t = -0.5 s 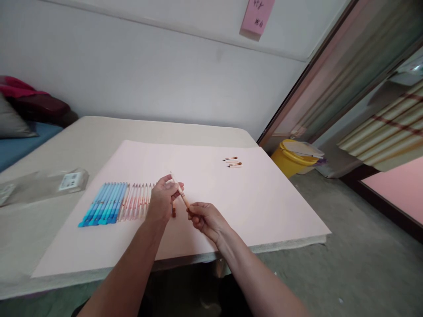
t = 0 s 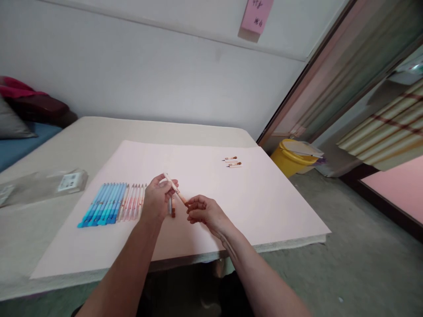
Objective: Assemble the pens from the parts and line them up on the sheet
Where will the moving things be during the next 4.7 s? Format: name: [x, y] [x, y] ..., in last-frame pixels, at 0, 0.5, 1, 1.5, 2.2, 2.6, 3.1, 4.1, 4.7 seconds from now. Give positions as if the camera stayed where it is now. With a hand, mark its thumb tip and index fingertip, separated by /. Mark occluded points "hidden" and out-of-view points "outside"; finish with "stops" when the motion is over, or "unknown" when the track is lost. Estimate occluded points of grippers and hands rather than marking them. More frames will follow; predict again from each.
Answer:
cream pen with brown end: [178, 192] [178, 191] [185, 198] [183, 200] [176, 199] [175, 198] [175, 199] [176, 203] [176, 203]
cream pen with brown end and dark tip: [235, 165] [235, 165] [235, 165] [235, 165] [235, 165] [235, 165] [235, 165] [235, 165] [220, 179]
left hand: [173, 181]/[168, 175] [176, 183]/[172, 177] [184, 186]/[179, 179] [155, 179]/[150, 176] [157, 180]/[153, 177] [158, 180]/[154, 177] [159, 180]/[155, 177] [170, 180]/[167, 178] [177, 177]/[174, 176]
right hand: [189, 215]/[190, 204] [190, 214]/[184, 205] [189, 208]/[192, 206] [185, 207]/[184, 200] [180, 203]/[179, 203] [179, 203]/[178, 202] [180, 202]/[178, 202] [214, 184]/[212, 184] unknown

